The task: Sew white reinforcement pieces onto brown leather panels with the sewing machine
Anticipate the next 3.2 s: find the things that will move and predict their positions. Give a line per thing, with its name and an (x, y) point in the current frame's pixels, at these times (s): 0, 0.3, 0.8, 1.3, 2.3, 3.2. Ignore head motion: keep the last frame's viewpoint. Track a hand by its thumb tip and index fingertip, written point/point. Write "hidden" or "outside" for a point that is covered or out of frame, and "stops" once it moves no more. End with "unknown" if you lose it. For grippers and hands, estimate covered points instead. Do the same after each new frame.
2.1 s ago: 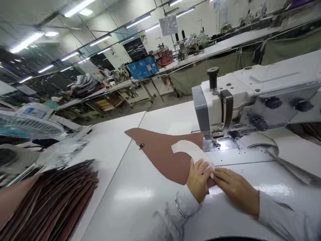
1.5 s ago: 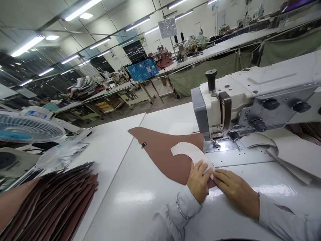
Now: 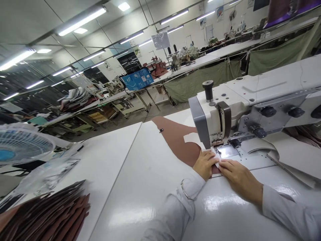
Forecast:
white curved reinforcement piece: (200, 141) (199, 141) (198, 142) (191, 136) (218, 156) (198, 141)
right hand: (226, 171)/(217, 169) (225, 170)/(217, 169) (226, 170)/(217, 169) (217, 184)/(210, 175) (204, 187)/(204, 169) (227, 163)/(223, 162)

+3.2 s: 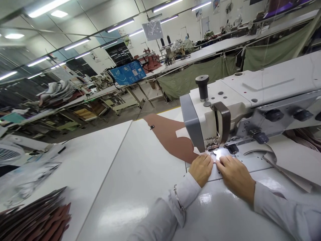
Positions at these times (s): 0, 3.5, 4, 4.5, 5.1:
brown leather panel: hidden hidden hidden (183, 205) (205, 185)
white curved reinforcement piece: (290, 153) (290, 153) (290, 153) (290, 153) (308, 160)

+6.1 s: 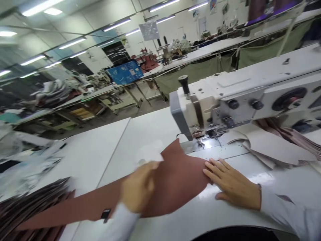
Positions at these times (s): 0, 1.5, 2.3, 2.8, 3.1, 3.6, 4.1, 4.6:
brown leather panel: (150, 191) (144, 156) (140, 156) (152, 145) (159, 135) (158, 133) (158, 133) (160, 130)
white curved reinforcement piece: (150, 154) (178, 149) (174, 151) (182, 141) (186, 136) (185, 135) (185, 135) (182, 133)
left hand: (155, 178)/(165, 170) (186, 169)/(191, 164) (185, 170)/(191, 165) (192, 164)/(197, 161) (197, 156)/(201, 154) (197, 154)/(201, 152) (197, 154)/(201, 152) (200, 153)/(201, 152)
right hand: (214, 194)/(206, 172) (196, 179)/(190, 177) (195, 176)/(191, 176) (200, 170)/(195, 172) (203, 162)/(198, 162) (202, 160)/(198, 161) (201, 160)/(197, 160) (199, 165)/(194, 162)

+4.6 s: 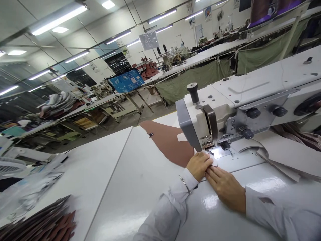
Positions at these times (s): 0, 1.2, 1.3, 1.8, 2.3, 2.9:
brown leather panel: (167, 142) (168, 141) (168, 141) (168, 140) (166, 135) (165, 135)
white curved reinforcement piece: (190, 142) (196, 150) (196, 150) (196, 150) (189, 135) (188, 133)
left hand: (210, 164)/(212, 162) (213, 167)/(212, 168) (212, 167)/(213, 166) (211, 168)/(214, 165) (206, 159)/(209, 158) (203, 157)/(207, 155)
right hand: (212, 178)/(205, 174) (226, 173)/(216, 168) (225, 171)/(217, 167) (224, 170)/(216, 169) (219, 160)/(212, 158) (218, 159)/(213, 159)

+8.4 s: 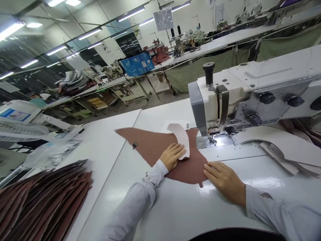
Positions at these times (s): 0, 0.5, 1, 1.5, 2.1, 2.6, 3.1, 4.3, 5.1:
brown leather panel: (158, 151) (165, 145) (164, 143) (164, 144) (164, 144) (169, 132) (173, 126) (175, 124) (176, 123)
white curved reinforcement piece: (182, 137) (193, 148) (193, 146) (193, 147) (192, 147) (195, 134) (197, 132) (198, 134) (202, 139)
left hand: (179, 157)/(187, 153) (200, 171)/(206, 166) (201, 169)/(207, 164) (200, 170)/(207, 164) (199, 169)/(206, 165) (206, 155)/(212, 153) (209, 152)/(213, 150) (209, 150)/(212, 148) (214, 153)/(213, 156)
right hand: (212, 175)/(204, 173) (209, 182)/(205, 185) (208, 181)/(205, 183) (208, 179)/(205, 182) (209, 180)/(205, 183) (213, 165)/(209, 168) (215, 161)/(211, 164) (213, 157)/(209, 161) (216, 171)/(207, 166)

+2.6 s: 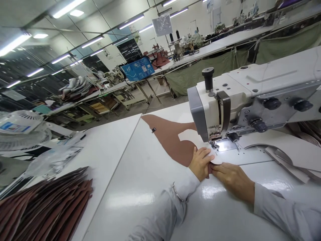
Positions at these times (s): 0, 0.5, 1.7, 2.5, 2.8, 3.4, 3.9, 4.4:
brown leather panel: (170, 137) (174, 131) (175, 130) (177, 129) (177, 129) (176, 130) (176, 124) (173, 122)
white curved reinforcement piece: (197, 139) (198, 136) (200, 138) (204, 144) (204, 143) (201, 141) (197, 127) (194, 123)
left hand: (209, 161)/(215, 159) (211, 157)/(216, 156) (211, 155)/(215, 153) (217, 159)/(216, 162) (216, 159)/(218, 160) (215, 161)/(218, 160) (212, 155)/(216, 155) (208, 148)/(212, 148)
right hand: (217, 173)/(212, 175) (218, 168)/(214, 171) (216, 164)/(212, 167) (220, 179)/(210, 173) (231, 167)/(223, 162) (228, 167)/(223, 166) (225, 156)/(219, 156) (222, 153)/(217, 150)

